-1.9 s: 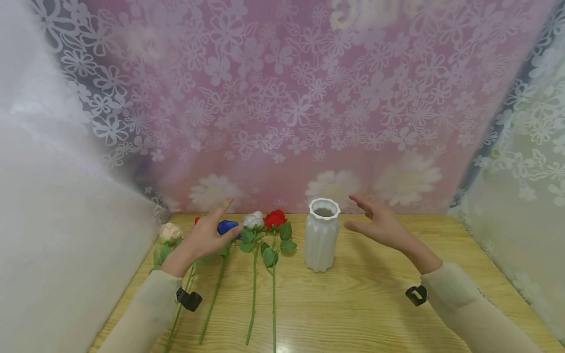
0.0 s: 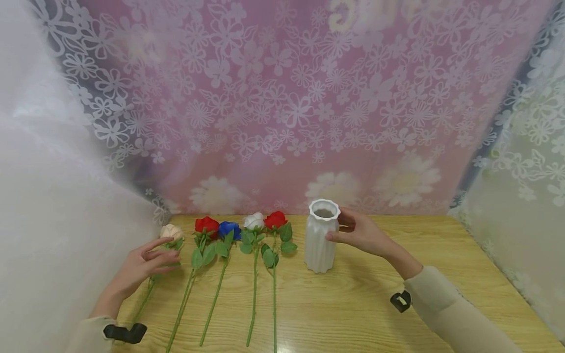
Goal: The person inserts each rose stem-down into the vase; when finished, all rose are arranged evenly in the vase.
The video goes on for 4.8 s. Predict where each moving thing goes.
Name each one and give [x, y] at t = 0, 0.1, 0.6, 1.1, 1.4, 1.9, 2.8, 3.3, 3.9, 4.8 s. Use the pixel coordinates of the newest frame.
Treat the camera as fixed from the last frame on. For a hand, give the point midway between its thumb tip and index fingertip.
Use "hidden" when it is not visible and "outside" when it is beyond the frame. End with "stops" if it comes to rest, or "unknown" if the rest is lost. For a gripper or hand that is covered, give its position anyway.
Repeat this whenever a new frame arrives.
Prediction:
peach rose: [156, 272] [156, 272] [156, 272] [159, 269] [160, 269] [158, 271] [173, 241] [181, 221] [208, 201] [244, 175]
left hand: [182, 245] [177, 249] [163, 265] [166, 274] [167, 275] [163, 274] [180, 245] [191, 227] [218, 209] [252, 179]

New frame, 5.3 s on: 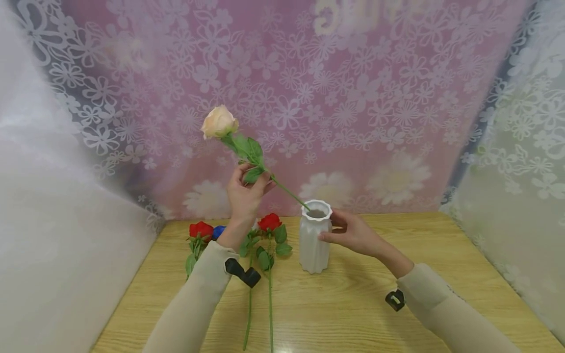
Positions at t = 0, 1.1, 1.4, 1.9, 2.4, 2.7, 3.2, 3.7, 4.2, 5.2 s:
peach rose: [260, 165] [291, 178] [299, 179] [305, 182] [308, 187] [312, 191] [316, 198] [319, 203] stops
left hand: [271, 169] [300, 183] [307, 186] [312, 190] [314, 196] [316, 199] [313, 203] [287, 200] [247, 210] [198, 253]

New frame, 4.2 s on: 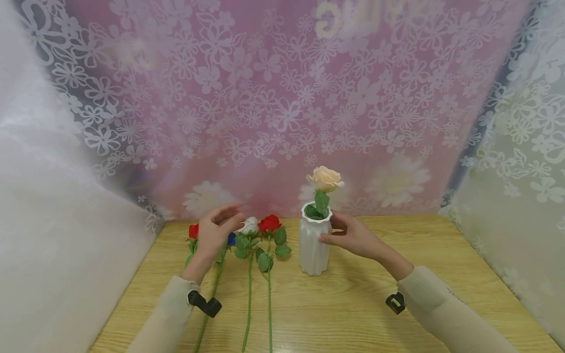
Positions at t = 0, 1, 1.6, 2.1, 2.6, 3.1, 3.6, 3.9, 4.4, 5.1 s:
red rose: [189, 261] [189, 261] [189, 261] [190, 270] [189, 270] [189, 251] [201, 224] [209, 205] [223, 180] [241, 159]
left hand: [248, 211] [197, 254] [189, 272] [195, 278] [195, 276] [195, 254] [211, 226] [219, 207] [233, 181] [254, 162]

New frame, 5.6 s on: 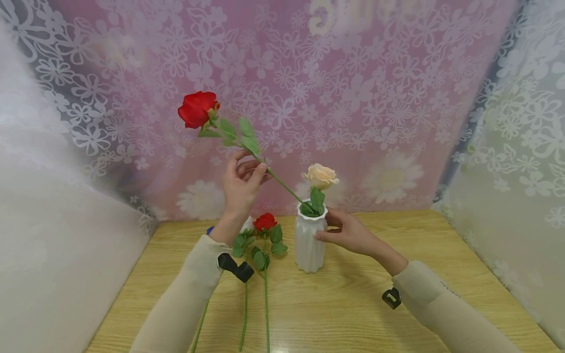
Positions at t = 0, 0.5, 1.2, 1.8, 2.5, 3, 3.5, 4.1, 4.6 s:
red rose: [256, 157] [270, 161] [285, 166] [296, 176] [295, 186] [299, 191] [297, 192] [297, 196] [296, 197]
left hand: [266, 159] [282, 167] [298, 177] [308, 189] [306, 196] [312, 205] [310, 200] [311, 207] [282, 210]

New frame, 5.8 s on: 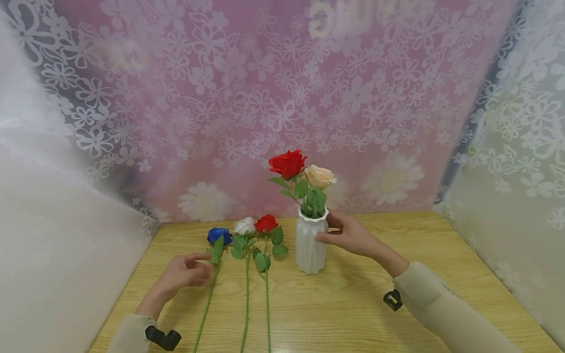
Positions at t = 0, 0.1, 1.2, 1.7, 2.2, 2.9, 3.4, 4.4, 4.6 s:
blue rose: [215, 274] [215, 274] [211, 276] [207, 269] [197, 245] [212, 209] [220, 185] [250, 168] [261, 169]
left hand: [218, 262] [217, 265] [221, 285] [216, 275] [214, 245] [236, 215] [245, 194] [271, 176] [280, 178]

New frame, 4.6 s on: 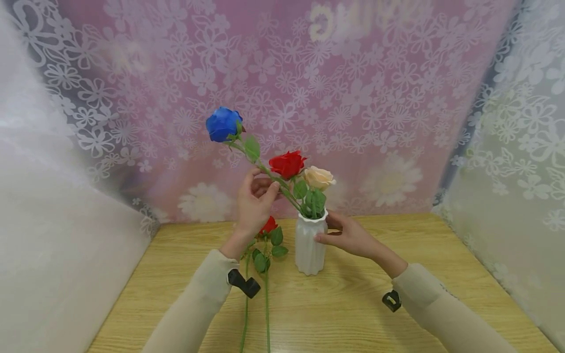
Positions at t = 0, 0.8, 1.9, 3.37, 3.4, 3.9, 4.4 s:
blue rose: [263, 169] [286, 181] [289, 183] [293, 201] [295, 202] [297, 207] [296, 208]
left hand: [280, 178] [300, 190] [301, 190] [304, 207] [305, 208] [304, 214] [282, 227]

